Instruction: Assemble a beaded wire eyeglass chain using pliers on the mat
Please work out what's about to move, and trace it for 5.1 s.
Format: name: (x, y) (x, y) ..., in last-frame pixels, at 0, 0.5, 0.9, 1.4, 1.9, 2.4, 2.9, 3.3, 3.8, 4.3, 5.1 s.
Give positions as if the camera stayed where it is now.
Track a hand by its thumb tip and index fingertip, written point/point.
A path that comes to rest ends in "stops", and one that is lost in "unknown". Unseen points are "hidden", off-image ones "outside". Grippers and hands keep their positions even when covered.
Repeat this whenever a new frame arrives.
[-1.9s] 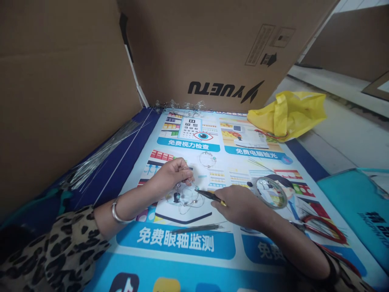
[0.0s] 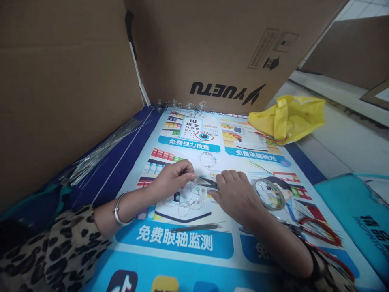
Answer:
yellow-handled pliers: (215, 185) (225, 182) stops
beaded wire loop: (191, 187) (196, 192) (197, 192) (197, 192) (200, 194) (199, 192) (200, 190) (200, 191) (199, 192) (198, 189) (200, 193)
left hand: (195, 175)/(190, 178) (198, 180)/(196, 184) (195, 180)/(194, 181) (198, 180)/(195, 182) (195, 181)/(196, 183) (194, 180)/(194, 182) (199, 182)/(197, 185) (198, 180)/(197, 185) (196, 182)/(196, 188) (195, 177)/(193, 182) (194, 187)/(196, 193)
right hand: (210, 190)/(217, 183) (192, 196)/(194, 192) (198, 193)/(200, 194) (198, 190)/(197, 187) (198, 187)/(196, 188) (200, 185)/(200, 186) (202, 184)/(203, 181) (202, 185)/(198, 180) (202, 187)/(197, 187) (202, 185)/(199, 184) (201, 191)/(197, 192)

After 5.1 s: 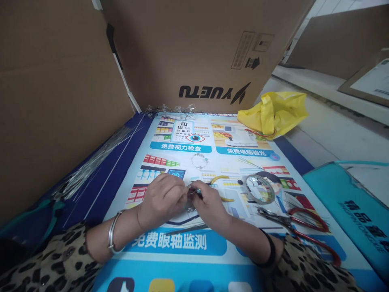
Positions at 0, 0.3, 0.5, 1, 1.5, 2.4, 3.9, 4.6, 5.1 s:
left hand: (184, 190)/(186, 195) (185, 187)/(187, 190) (184, 187)/(186, 190) (184, 187)/(187, 189) (186, 191)/(190, 193) (184, 181)/(184, 183) (184, 183)/(184, 185) (183, 184)/(186, 189) (183, 179)/(182, 183)
right hand: (193, 192)/(188, 194) (191, 191)/(188, 194) (191, 189)/(189, 193) (192, 188)/(189, 193) (192, 190)/(192, 198) (189, 191)/(193, 199) (191, 188)/(192, 187) (192, 189)/(192, 190) (190, 188)/(187, 195)

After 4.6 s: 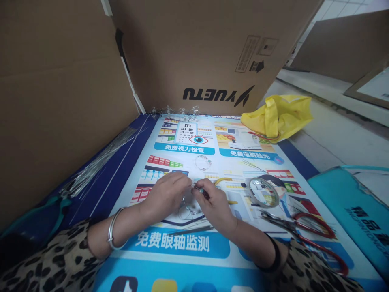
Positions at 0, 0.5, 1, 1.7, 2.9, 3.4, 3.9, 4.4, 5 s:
yellow-handled pliers: (219, 182) (219, 182) (219, 182) (213, 189) (212, 194) (215, 192) (213, 198) (211, 201) (211, 200)
beaded wire loop: (190, 195) (189, 195) (189, 195) (183, 187) (186, 192) (188, 192) (186, 198) stops
left hand: (186, 186)/(189, 190) (187, 181)/(186, 184) (187, 182)/(189, 184) (180, 176)/(185, 177) (185, 183)/(188, 186) (187, 185)/(189, 189) (188, 188)/(191, 191) (188, 191)/(192, 194) (188, 189)/(191, 191)
right hand: (196, 190)/(195, 191) (194, 190)/(191, 196) (191, 194)/(189, 196) (222, 197)/(214, 185) (207, 198)/(209, 197) (210, 197)/(209, 196) (207, 202)/(205, 196) (207, 204)/(201, 196) (205, 203)/(200, 196)

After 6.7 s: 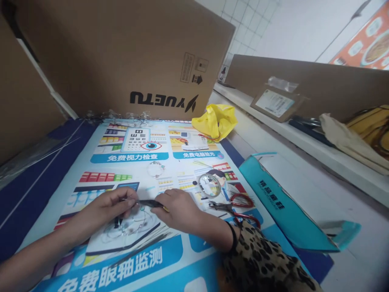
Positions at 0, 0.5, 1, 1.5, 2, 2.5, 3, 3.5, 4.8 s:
left hand: (136, 200)/(134, 207) (137, 198)/(134, 207) (134, 199)/(133, 204) (135, 198)/(135, 203) (133, 204)/(136, 203) (134, 200)/(133, 195) (133, 198)/(131, 201) (132, 203)/(130, 202) (137, 213)/(136, 212)
right hand: (152, 212)/(157, 206) (156, 209)/(158, 204) (156, 209)/(157, 205) (155, 210)/(158, 206) (157, 208)/(161, 206) (157, 207)/(163, 205) (158, 206)/(163, 204) (160, 205)/(164, 202) (166, 197)/(162, 191)

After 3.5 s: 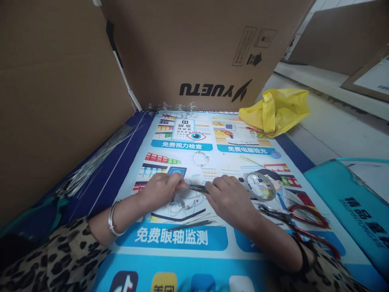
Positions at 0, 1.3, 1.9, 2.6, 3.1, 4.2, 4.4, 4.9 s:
left hand: (184, 184)/(181, 183) (189, 194)/(188, 193) (188, 191)/(189, 189) (187, 186)/(189, 186) (186, 187)/(192, 187) (187, 185)/(190, 188) stops
right hand: (207, 192)/(210, 191) (213, 187)/(209, 180) (212, 189)/(208, 182) (212, 189)/(209, 184) (208, 190)/(207, 185) (206, 193)/(207, 188) (205, 193)/(207, 191) (205, 194)/(207, 191)

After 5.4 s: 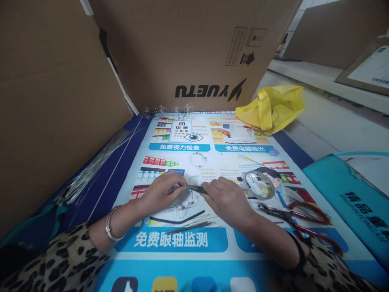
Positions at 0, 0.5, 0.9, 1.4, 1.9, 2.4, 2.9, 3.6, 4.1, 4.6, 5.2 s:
left hand: (184, 187)/(187, 187) (182, 185)/(187, 186) (182, 186)/(186, 187) (179, 188)/(182, 188) (181, 189)/(184, 192) (182, 190)/(183, 191) (184, 191)/(183, 192) (182, 189)/(184, 191) (182, 188)/(184, 190) (183, 187)/(184, 190) (182, 195)/(187, 199)
right hand: (203, 193)/(205, 190) (202, 193)/(203, 188) (203, 193)/(203, 189) (205, 192)/(205, 188) (207, 190)/(204, 185) (210, 191)/(208, 189) (211, 192)/(209, 193) (206, 194)/(208, 192) (207, 194)/(209, 191) (212, 193)/(211, 192) (208, 199)/(212, 199)

